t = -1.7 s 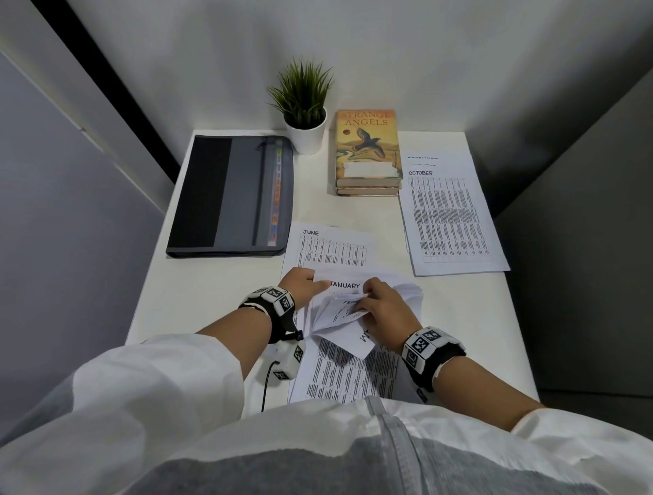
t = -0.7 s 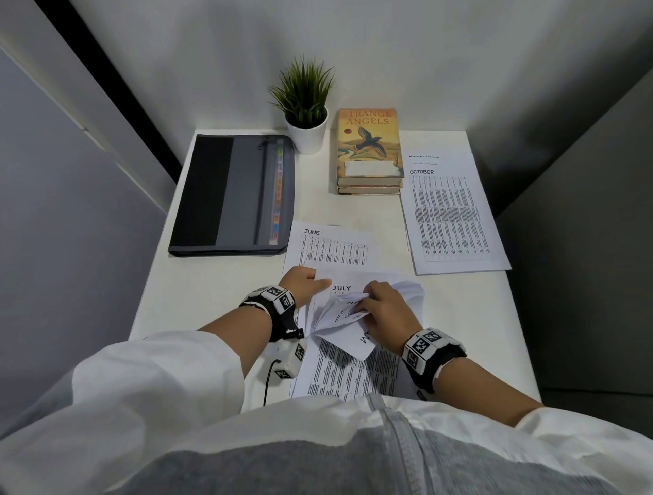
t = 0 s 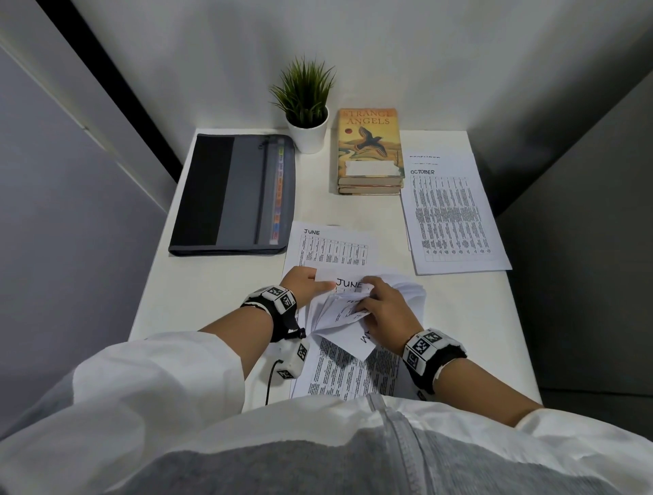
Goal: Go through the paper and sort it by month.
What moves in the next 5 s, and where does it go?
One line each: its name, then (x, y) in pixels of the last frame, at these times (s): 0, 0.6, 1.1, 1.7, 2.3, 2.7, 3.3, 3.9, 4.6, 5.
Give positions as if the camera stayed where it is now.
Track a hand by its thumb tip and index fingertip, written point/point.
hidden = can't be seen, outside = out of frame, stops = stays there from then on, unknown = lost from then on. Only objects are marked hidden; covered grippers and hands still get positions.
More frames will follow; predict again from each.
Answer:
left hand: (334, 284)/(321, 291) (333, 285)/(325, 290) (337, 283)/(336, 290) (344, 293)/(338, 291) (336, 274)/(332, 290) (326, 281)/(312, 284) (329, 279)/(309, 282) (327, 280)/(315, 286) (334, 270)/(321, 280) (331, 264)/(318, 275)
right hand: (366, 320)/(359, 315) (364, 319)/(359, 314) (359, 311)/(355, 307) (353, 312)/(345, 303) (358, 290)/(358, 286) (362, 297)/(359, 288) (360, 300)/(357, 289) (357, 294)/(356, 291) (358, 292)/(358, 293) (364, 302)/(366, 300)

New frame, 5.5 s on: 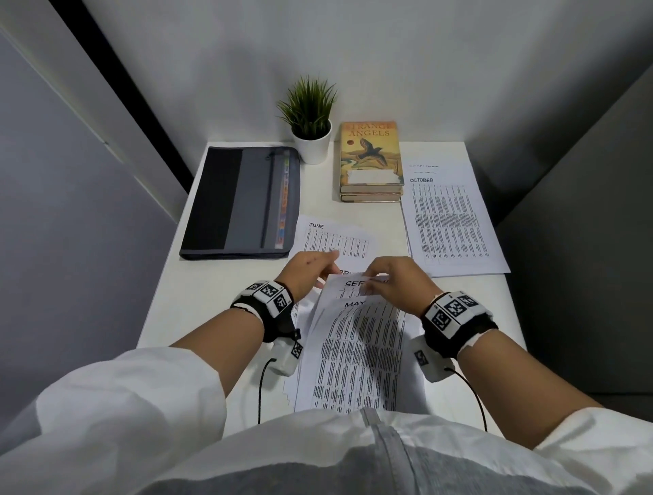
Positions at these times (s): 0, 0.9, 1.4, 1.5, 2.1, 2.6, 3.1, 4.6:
stack of printed month sheets with MAY on top: (359, 357) (367, 347) (367, 347) (367, 347) (367, 347) (366, 345) (354, 353) (359, 363)
printed sheets headed SEPTEMBER: (352, 290) (360, 175) (380, 165) (373, 195) (353, 148) (460, 208) (458, 227) (451, 226)
left hand: (336, 252)/(337, 274) (314, 158)/(313, 159) (331, 175)/(313, 166) (335, 195)/(314, 182) (319, 169)/(316, 173) (354, 296)/(360, 268) (331, 314)/(341, 278) (322, 287)/(327, 280)
right hand: (363, 284)/(364, 284) (418, 125)/(466, 88) (406, 179)/(411, 162) (396, 210)/(398, 197) (390, 234)/(396, 237) (474, 274)/(476, 274) (477, 285)/(478, 283) (362, 310)/(364, 309)

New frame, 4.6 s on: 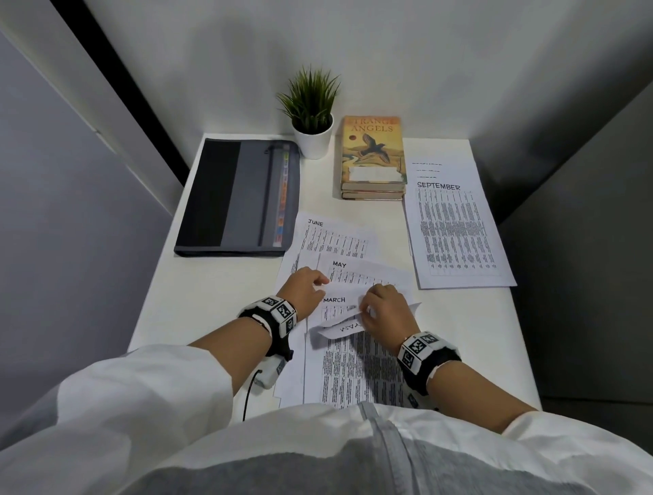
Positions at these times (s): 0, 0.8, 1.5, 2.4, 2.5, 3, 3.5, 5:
left hand: (321, 289)/(326, 282) (323, 294)/(326, 285) (326, 289)/(324, 282) (329, 297)/(324, 299) (332, 300)/(326, 299) (325, 292)/(323, 299) (327, 294)/(325, 300) (330, 296)/(330, 300)
right hand: (361, 314)/(363, 313) (357, 300)/(364, 317) (357, 314)/(363, 311) (360, 311)/(356, 306) (359, 314)/(362, 312) (359, 320)/(362, 319) (360, 322)/(363, 321) (363, 326)/(363, 323)

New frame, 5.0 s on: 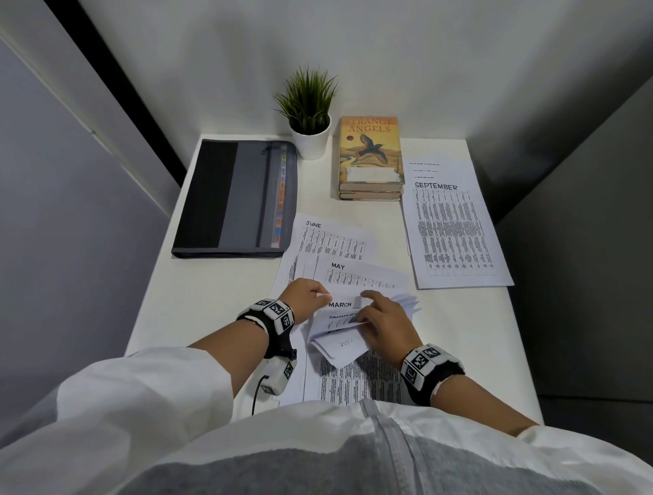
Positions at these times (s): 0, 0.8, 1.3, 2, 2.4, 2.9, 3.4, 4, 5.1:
left hand: (329, 296)/(328, 301) (325, 295)/(326, 295) (328, 292)/(330, 293) (333, 278)/(330, 284) (333, 299)/(334, 299) (325, 287)/(320, 286) (333, 298)/(323, 298) (334, 283)/(325, 296) (335, 291)/(328, 296)
right hand: (362, 326)/(362, 324) (356, 320)/(354, 318) (360, 327)/(357, 324) (358, 317)/(355, 317) (366, 303)/(365, 295) (361, 317)/(364, 316) (363, 318)/(360, 307) (364, 323)/(362, 313) (366, 325)/(366, 319)

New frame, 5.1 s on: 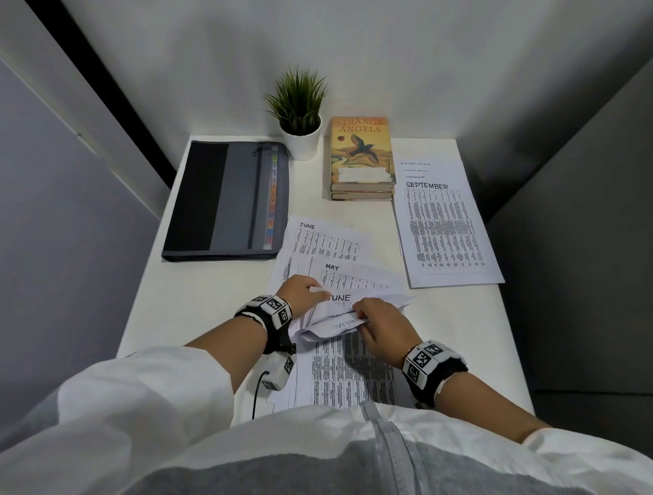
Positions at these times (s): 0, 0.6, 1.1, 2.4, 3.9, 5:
left hand: (328, 292)/(321, 297) (324, 291)/(320, 286) (320, 290)/(309, 294) (325, 286)/(313, 299) (311, 281)/(310, 275) (311, 261)/(310, 262)
right hand: (360, 325)/(359, 319) (358, 325)/(357, 319) (361, 320)/(360, 317) (359, 309)/(356, 305) (351, 302)/(346, 300) (356, 294)/(353, 295)

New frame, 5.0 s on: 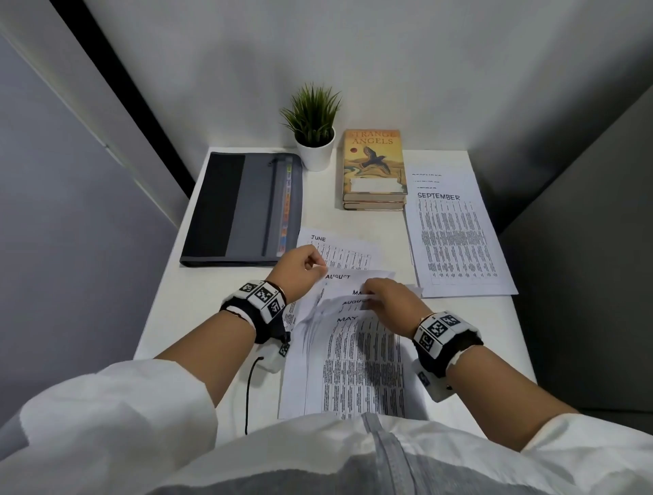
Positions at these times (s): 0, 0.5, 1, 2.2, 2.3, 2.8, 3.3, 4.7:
printed sheets headed AUGUST: (347, 288) (345, 284) (341, 240) (360, 276) (359, 277) (358, 286) (369, 296) (375, 323)
printed sheet headed MARCH: (365, 293) (342, 260) hidden hidden (318, 244) (341, 230) (360, 229) (333, 221)
left hand: (323, 268)/(322, 269) (321, 246)/(319, 249) (330, 177)/(329, 179) (351, 238)/(355, 243) (352, 242)/(357, 245) (352, 237)/(336, 251) (345, 257)/(352, 262) (344, 281)/(328, 279)
right hand: (367, 302)/(364, 302) (367, 275)/(370, 273) (368, 211)/(373, 209) (384, 230)/(401, 231) (386, 235)/(399, 238) (384, 243)/(390, 243) (397, 251)/(401, 250) (385, 261)/(385, 270)

